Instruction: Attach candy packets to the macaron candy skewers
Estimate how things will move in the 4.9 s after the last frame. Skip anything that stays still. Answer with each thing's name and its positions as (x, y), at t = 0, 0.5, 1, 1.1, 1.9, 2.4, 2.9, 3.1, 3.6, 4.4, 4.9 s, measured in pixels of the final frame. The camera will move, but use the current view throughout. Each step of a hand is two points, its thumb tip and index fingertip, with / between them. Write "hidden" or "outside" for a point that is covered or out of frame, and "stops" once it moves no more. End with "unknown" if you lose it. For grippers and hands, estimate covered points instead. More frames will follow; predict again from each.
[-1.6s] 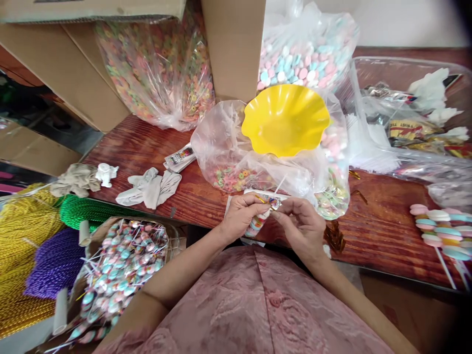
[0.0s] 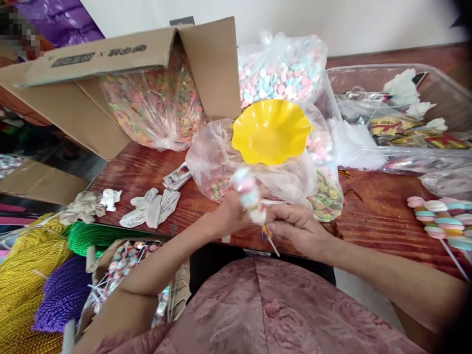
wrapped macaron candy skewer: (251, 200) (247, 212) (168, 278) (144, 285) hidden hidden hidden hidden hidden hidden hidden
white-tipped macaron candy skewer: hidden hidden hidden hidden hidden hidden (438, 230) (438, 230) (434, 229) (428, 233) (314, 222)
left hand: (269, 215)/(272, 207) (252, 224)/(252, 223) (167, 282)/(175, 277) (144, 296)/(150, 291) (266, 213)/(263, 219) (272, 207)/(270, 212) (268, 209)/(267, 214) (270, 206)/(266, 212) (268, 213)/(268, 215) (269, 211)/(267, 215) (272, 211)/(271, 213)
right hand: (265, 219)/(270, 230) (254, 209)/(253, 214) (252, 243)/(247, 238) (262, 237)/(257, 235) outside outside outside outside outside/(464, 231) (454, 259)/(455, 254) (348, 236)/(345, 237)

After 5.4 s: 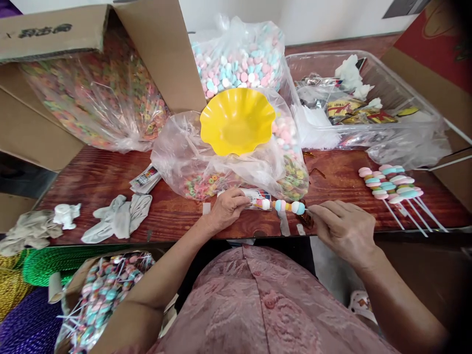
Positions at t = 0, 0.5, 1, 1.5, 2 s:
white-tipped macaron candy skewer: (284, 206) (284, 207) (276, 213) (274, 214) (269, 214)
left hand: (247, 202)/(251, 205) (249, 204)/(250, 205) (253, 207)/(256, 207) (256, 212)/(257, 208) (254, 211)/(258, 207)
right hand: (314, 211)/(310, 213) (310, 215)/(307, 216) (301, 225)/(298, 227) (299, 225)/(296, 229) (290, 221)/(288, 224)

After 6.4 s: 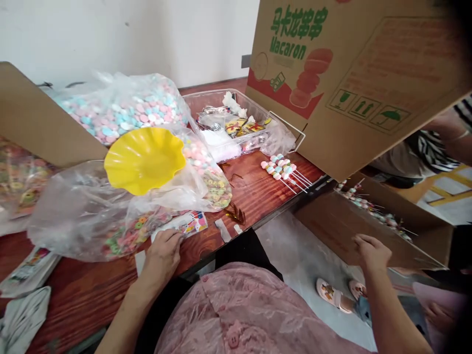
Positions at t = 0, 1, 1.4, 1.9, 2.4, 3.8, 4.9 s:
pink-tipped macaron candy skewer: (271, 171) (236, 192) (218, 212) (213, 228) (207, 231) (201, 234) (193, 241)
printed clear candy packet: hidden (186, 227) (187, 231) (186, 236) (191, 237) (196, 236) (188, 244)
left hand: (181, 238)/(184, 238) (181, 237)/(185, 238) (180, 238)/(180, 243) (182, 240)/(187, 246) (189, 241)/(190, 227) (212, 245)/(197, 240) (197, 221)/(198, 228)
right hand: (351, 223)/(348, 220) (250, 203)/(250, 201) (238, 212)/(238, 216) (241, 212)/(233, 218) (237, 222)/(227, 226) (226, 224)/(219, 229) (199, 217)/(194, 222)

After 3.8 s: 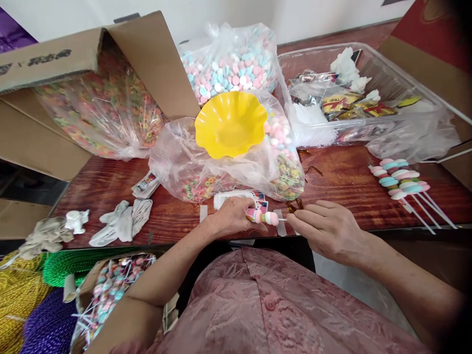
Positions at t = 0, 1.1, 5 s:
pink-tipped macaron candy skewer: (260, 216) (252, 219) (232, 236)
printed clear candy packet: (254, 215) (250, 221) (228, 239)
left hand: (268, 231)/(253, 219) (268, 205)/(262, 211) (241, 216)/(240, 227)
right hand: (300, 223)/(288, 224) (270, 202)/(262, 204) (387, 202)/(392, 190)

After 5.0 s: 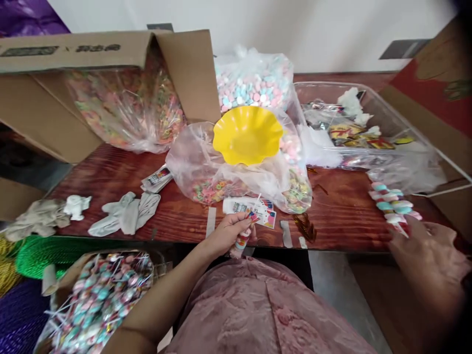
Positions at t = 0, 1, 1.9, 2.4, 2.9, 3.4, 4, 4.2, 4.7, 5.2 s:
pink-tipped macaron candy skewer: (243, 239) (236, 238) (263, 227) (262, 231) (263, 231) (268, 231) (290, 225) (292, 226) (288, 226) (264, 247)
printed clear candy packet: (242, 241) (234, 240) (262, 229) (260, 233) (261, 233) (266, 233) (290, 226) (291, 228) (288, 227) (263, 248)
gold twist tie: hidden hidden hidden hidden hidden (337, 195) (289, 211) (290, 211) (295, 214) (287, 234)
left hand: (258, 220)/(253, 231) (258, 223)/(248, 233) (274, 217)/(267, 226) (275, 219)/(266, 229) (279, 217)/(271, 226) (288, 218)/(279, 227) (300, 224)/(291, 233) (300, 221)/(288, 231) (305, 223)/(294, 234) (291, 248)/(281, 251)
right hand: (387, 225)/(393, 215) (261, 228)/(246, 220) (317, 192)/(312, 194) (321, 195)/(316, 194) (315, 193)/(312, 193) (337, 206)/(332, 201) (304, 228)/(290, 217) (306, 230)/(300, 216) (306, 230)/(303, 228) (300, 249)/(287, 251)

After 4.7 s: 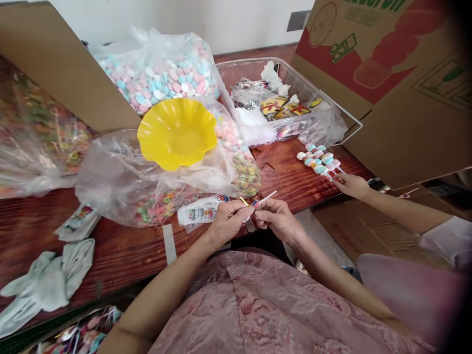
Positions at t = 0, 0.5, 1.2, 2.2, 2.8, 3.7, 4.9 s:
white-tipped macaron candy skewer: (313, 163) (313, 163) (313, 163) hidden hidden (310, 163) (242, 194)
pink-tipped macaron candy skewer: (242, 217) (221, 251) (206, 222) hidden hidden hidden hidden
printed clear candy packet: (242, 218) (220, 252) (204, 221) hidden hidden hidden hidden
gold twist tie: (245, 203) (239, 227) (227, 236) hidden hidden hidden hidden
left hand: (254, 208)/(249, 223) (244, 242)/(238, 247) (217, 242)/(207, 235) (119, 317)/(143, 286) (95, 208)/(100, 209) (205, 216)/(216, 208) (200, 209)/(205, 215)
right hand: (256, 215)/(256, 212) (254, 237)/(244, 244) (230, 228)/(232, 232) (160, 272)/(156, 273) (236, 218)/(229, 217) (324, 171)/(322, 172) (269, 199)/(267, 200)

